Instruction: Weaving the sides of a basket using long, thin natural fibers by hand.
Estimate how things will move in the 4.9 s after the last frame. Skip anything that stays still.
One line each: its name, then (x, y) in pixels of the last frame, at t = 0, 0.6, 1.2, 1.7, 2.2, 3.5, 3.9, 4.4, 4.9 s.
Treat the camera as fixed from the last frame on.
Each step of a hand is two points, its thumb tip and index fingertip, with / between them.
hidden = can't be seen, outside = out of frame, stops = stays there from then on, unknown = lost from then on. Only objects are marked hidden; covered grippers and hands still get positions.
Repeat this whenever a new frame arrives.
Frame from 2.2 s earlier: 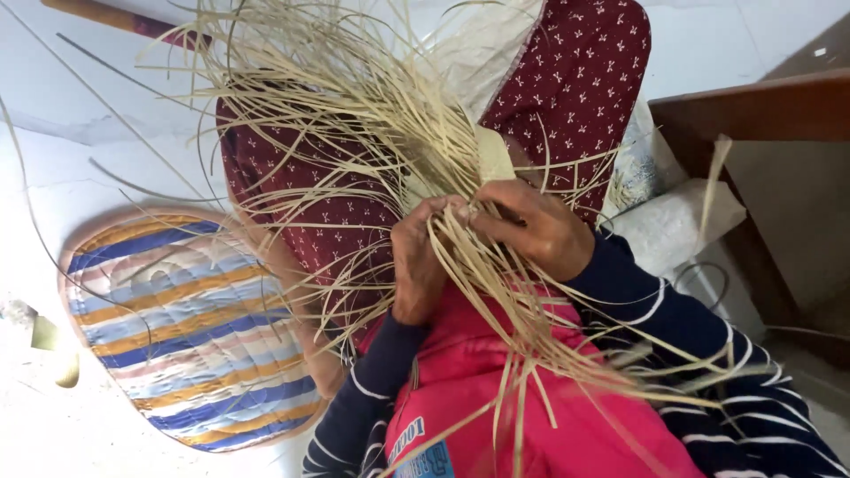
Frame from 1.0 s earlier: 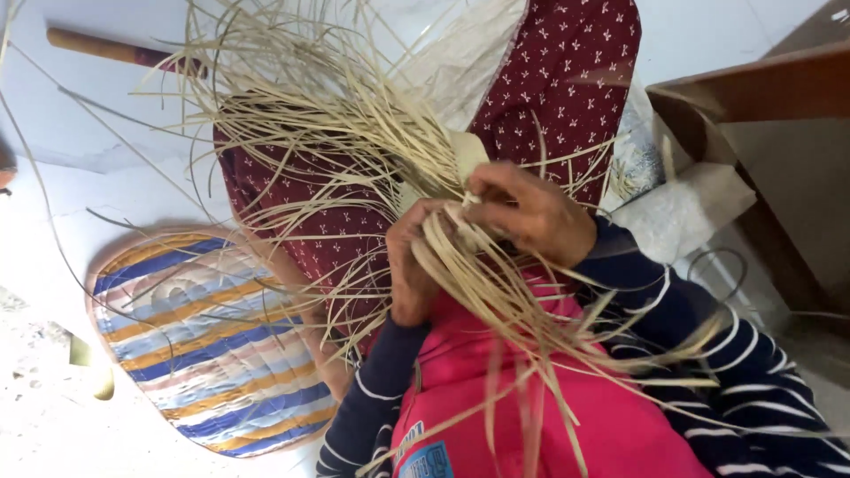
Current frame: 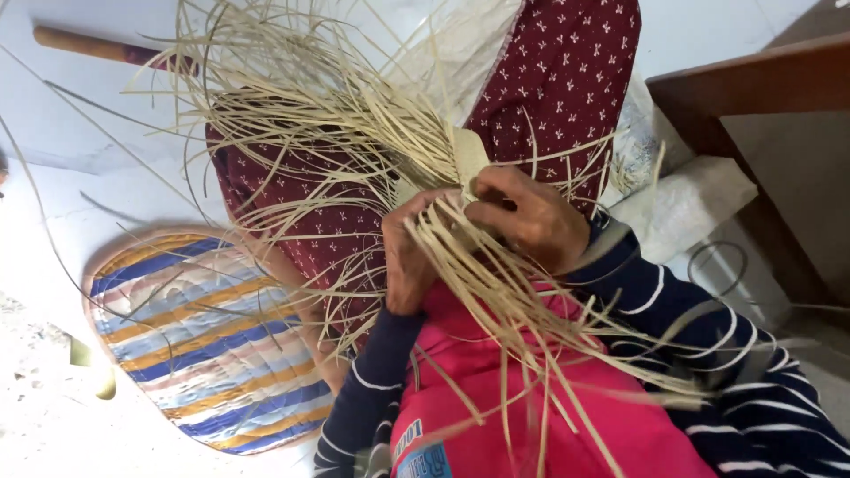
partly woven straw basket with long loose fibers: (433, 170) (429, 170) (443, 178) (439, 174) (433, 173) (458, 172) (448, 177) (441, 175) (437, 174)
left hand: (457, 208)/(462, 199) (444, 195)/(462, 200) (434, 172)/(440, 158) (432, 184)/(410, 207) (462, 181)/(446, 170) (444, 208)/(436, 208) (446, 227)/(441, 233) (428, 236)/(427, 236) (437, 238)/(438, 241)
right hand: (471, 218)/(466, 212) (462, 195)/(473, 187) (498, 278)/(488, 277) (526, 315)/(499, 300) (474, 194)/(449, 158) (456, 240)/(490, 215) (452, 238)/(482, 216) (461, 245)/(484, 208) (448, 231)/(422, 220)

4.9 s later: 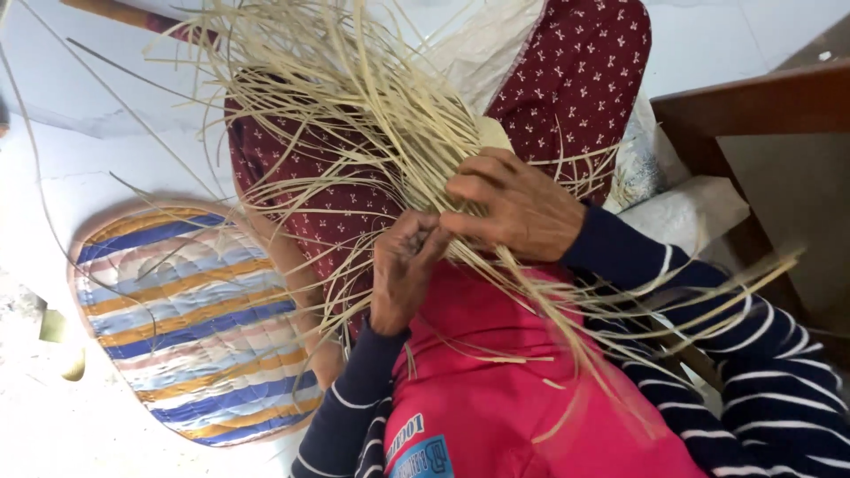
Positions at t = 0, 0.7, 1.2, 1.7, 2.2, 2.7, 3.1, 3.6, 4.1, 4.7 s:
partly woven straw basket with long loose fibers: (454, 167) (452, 170) (455, 170) (453, 168) (450, 169) (453, 173) (455, 174) (458, 173) (462, 175) (480, 167)
left hand: (450, 230)/(450, 234) (440, 226)/(446, 230) (446, 226)/(453, 234) (438, 220)/(446, 230) (441, 220)/(446, 222) (458, 217)/(458, 223) (458, 214)/(449, 237) (458, 214)/(460, 224) (465, 218)/(467, 223) (483, 199)/(477, 228)
right hand: (460, 225)/(437, 211) (452, 237)/(447, 230) (451, 233)/(443, 222) (450, 233)/(450, 226) (446, 233)/(457, 225) (458, 213)/(452, 198) (455, 223)/(454, 217) (468, 224)/(466, 217) (466, 217)/(461, 197) (489, 225)/(485, 216)

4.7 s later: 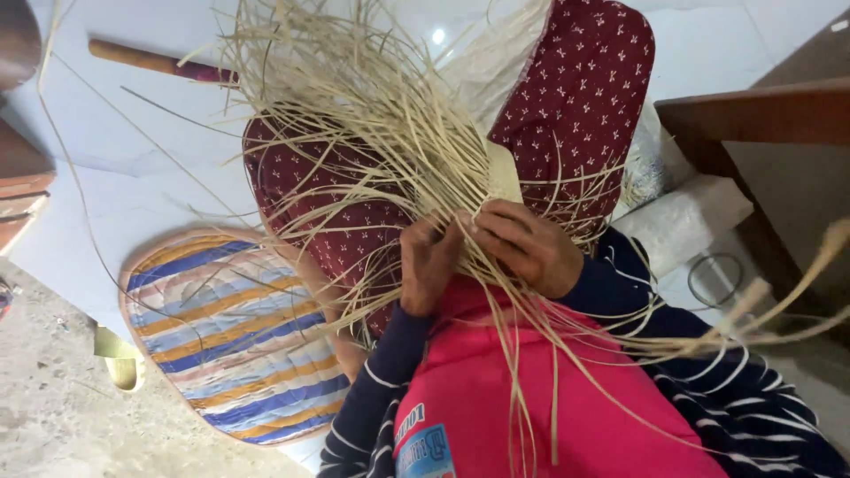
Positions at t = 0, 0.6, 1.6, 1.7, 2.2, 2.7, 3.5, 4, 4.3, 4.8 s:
left hand: (470, 215)/(467, 244) (466, 210)/(470, 224) (479, 210)/(467, 214) (478, 208)/(471, 211) (476, 202)/(473, 202) (479, 192)/(477, 195) (482, 196)/(470, 198) (480, 193)/(477, 202) (485, 196)/(476, 204) (488, 196)/(473, 184)
right hand: (476, 242)/(472, 233) (490, 234)/(480, 215) (471, 196)/(477, 195) (468, 205)/(471, 193) (473, 208)/(477, 195) (483, 191)/(477, 179) (466, 191)/(473, 177) (485, 195)/(477, 196) (489, 186)/(486, 188) (491, 190)/(488, 187)

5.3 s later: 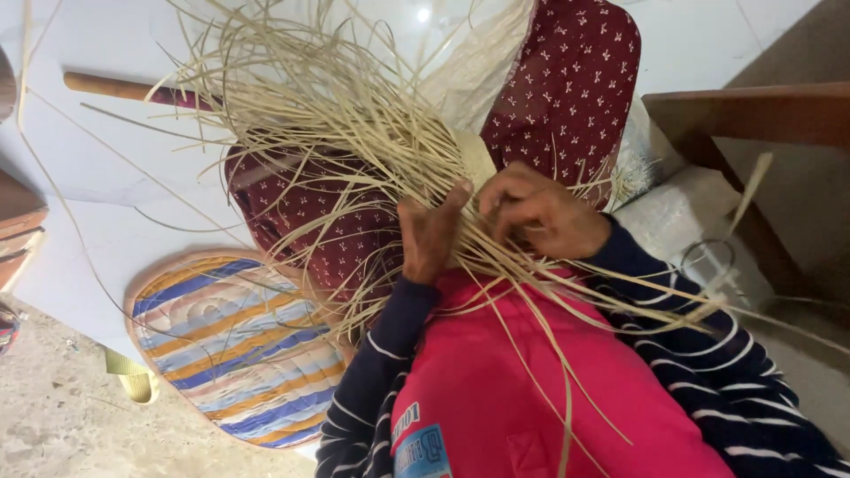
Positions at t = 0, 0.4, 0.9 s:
left hand: (471, 187)/(426, 205) (475, 182)/(448, 193) (463, 183)/(446, 207)
right hand: (514, 219)/(498, 239) (488, 200)/(473, 196) (483, 173)/(481, 162)

